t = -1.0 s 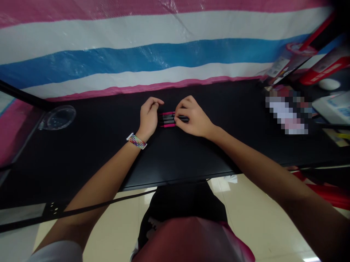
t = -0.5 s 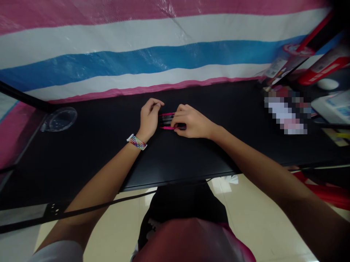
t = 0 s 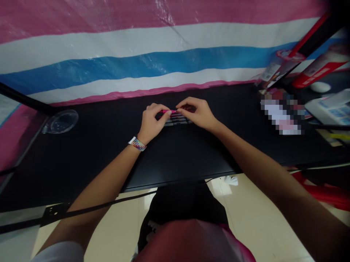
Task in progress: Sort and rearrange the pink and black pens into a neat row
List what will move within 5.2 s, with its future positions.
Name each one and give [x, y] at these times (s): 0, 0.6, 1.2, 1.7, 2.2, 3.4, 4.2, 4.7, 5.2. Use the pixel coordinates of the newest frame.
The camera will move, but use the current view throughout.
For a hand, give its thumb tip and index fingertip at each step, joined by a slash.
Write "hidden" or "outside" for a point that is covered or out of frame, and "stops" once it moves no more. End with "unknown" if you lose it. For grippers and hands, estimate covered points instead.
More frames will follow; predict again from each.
pink pen: [174, 112] [174, 105] [173, 104] [174, 103] [173, 103] [173, 102] [175, 103] [174, 103] [172, 99]
left hand: [173, 111]/[171, 114] [167, 106]/[167, 106] [165, 104]/[164, 107] [163, 102]/[161, 107] [155, 96]/[154, 116] [166, 105]/[159, 96] [163, 103]/[162, 105] [163, 107]/[163, 105] [162, 103]/[160, 100]
right hand: [177, 109]/[177, 110] [183, 105]/[185, 104] [183, 105]/[185, 102] [183, 103]/[186, 102] [185, 103]/[187, 98] [184, 103]/[186, 100] [185, 104]/[186, 100] [186, 102]/[186, 100] [192, 91]/[182, 93]

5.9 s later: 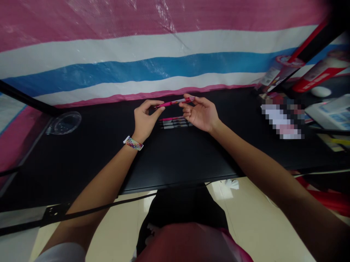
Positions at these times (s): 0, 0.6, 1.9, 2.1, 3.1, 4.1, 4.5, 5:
pink pen: [175, 102] [176, 103] [176, 103] [175, 106] [175, 116] stops
left hand: [164, 107]/[164, 103] [165, 108]/[164, 104] [165, 108]/[164, 105] [162, 109]/[162, 106] [163, 116]/[166, 117] [162, 106]/[168, 109] [162, 107]/[168, 110] [154, 105]/[159, 108]
right hand: [194, 92]/[185, 98] [195, 92]/[186, 98] [194, 91]/[185, 97] [185, 102]/[184, 103] [188, 114]/[183, 116] [188, 108]/[182, 104] [188, 109]/[180, 105] [177, 120]/[176, 124]

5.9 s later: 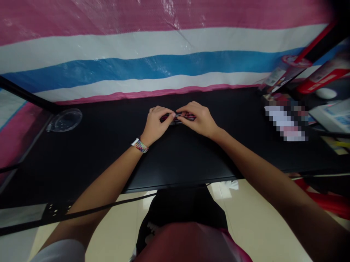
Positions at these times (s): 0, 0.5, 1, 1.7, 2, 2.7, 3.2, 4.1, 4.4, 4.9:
black pen with grey grip: [177, 117] [176, 106] [176, 107] [176, 104] [177, 101] [177, 102] [178, 99] [177, 103] stops
left hand: [176, 113]/[175, 118] [166, 107]/[168, 104] [165, 104]/[164, 117] [165, 103]/[163, 108] [166, 104]/[160, 102] [159, 99]/[158, 109] [157, 103]/[156, 100] [165, 104]/[161, 109] [168, 107]/[161, 96] [166, 106]/[164, 101]
right hand: [178, 118]/[175, 115] [188, 101]/[189, 103] [187, 105]/[187, 103] [189, 100]/[189, 100] [191, 98]/[191, 99] [190, 101]/[191, 99] [197, 95]/[199, 94] [191, 102]/[190, 99] stops

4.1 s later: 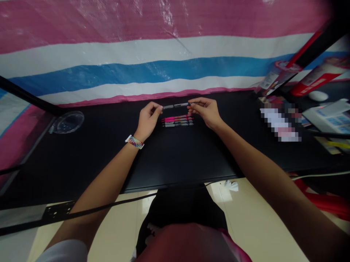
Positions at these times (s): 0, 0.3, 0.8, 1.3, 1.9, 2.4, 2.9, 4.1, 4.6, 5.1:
black pen with grey grip: [176, 106] [175, 106] [176, 106] [177, 104] [178, 103] [178, 102] [179, 103] [178, 114] stops
left hand: [164, 107]/[161, 111] [167, 109]/[161, 99] [166, 108]/[163, 104] [166, 107]/[164, 105] [167, 105]/[165, 105] [168, 106]/[165, 106] [167, 106]/[165, 106] [165, 114]/[168, 115] [163, 113]/[167, 116] [162, 115]/[167, 116]
right hand: [189, 105]/[189, 102] [188, 105]/[187, 103] [188, 105]/[187, 103] [194, 98]/[186, 99] [196, 94]/[186, 99] [196, 94]/[188, 98] [193, 96]/[185, 100] [190, 114]/[184, 116] [190, 114]/[184, 116] [182, 120]/[183, 124]

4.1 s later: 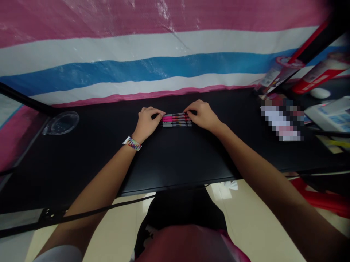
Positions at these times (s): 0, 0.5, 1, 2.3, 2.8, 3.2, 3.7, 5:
black pen with grey grip: [176, 125] [176, 125] [176, 125] [174, 110] [174, 110] [171, 107] [172, 107] [172, 104]
left hand: [162, 114]/[166, 115] [161, 113]/[165, 115] [160, 115]/[164, 115] [166, 113]/[168, 110] [167, 113]/[169, 110] [163, 108]/[161, 109] stops
right hand: [189, 113]/[182, 116] [189, 114]/[182, 115] [180, 120]/[181, 124] [182, 107]/[182, 107] [183, 108]/[182, 105] [183, 108]/[182, 105] [184, 105]/[184, 103] [186, 105]/[184, 102]

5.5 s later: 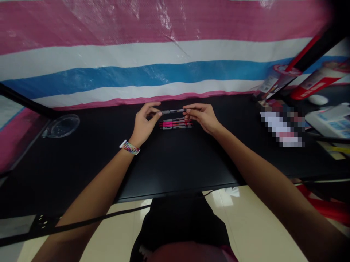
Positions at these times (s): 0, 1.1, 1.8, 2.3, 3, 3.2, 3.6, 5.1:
left hand: [163, 111]/[160, 105] [162, 112]/[162, 107] [162, 111]/[162, 120] [166, 112]/[163, 113] [162, 108]/[162, 117] [164, 112]/[163, 114] [164, 115]/[162, 113] [168, 115]/[165, 109]
right hand: [185, 110]/[184, 108] [191, 106]/[183, 104] [184, 106]/[182, 105] [186, 106]/[182, 104] [187, 105]/[183, 103] [186, 105]/[183, 104] [191, 102]/[184, 102] [185, 104]/[183, 105]

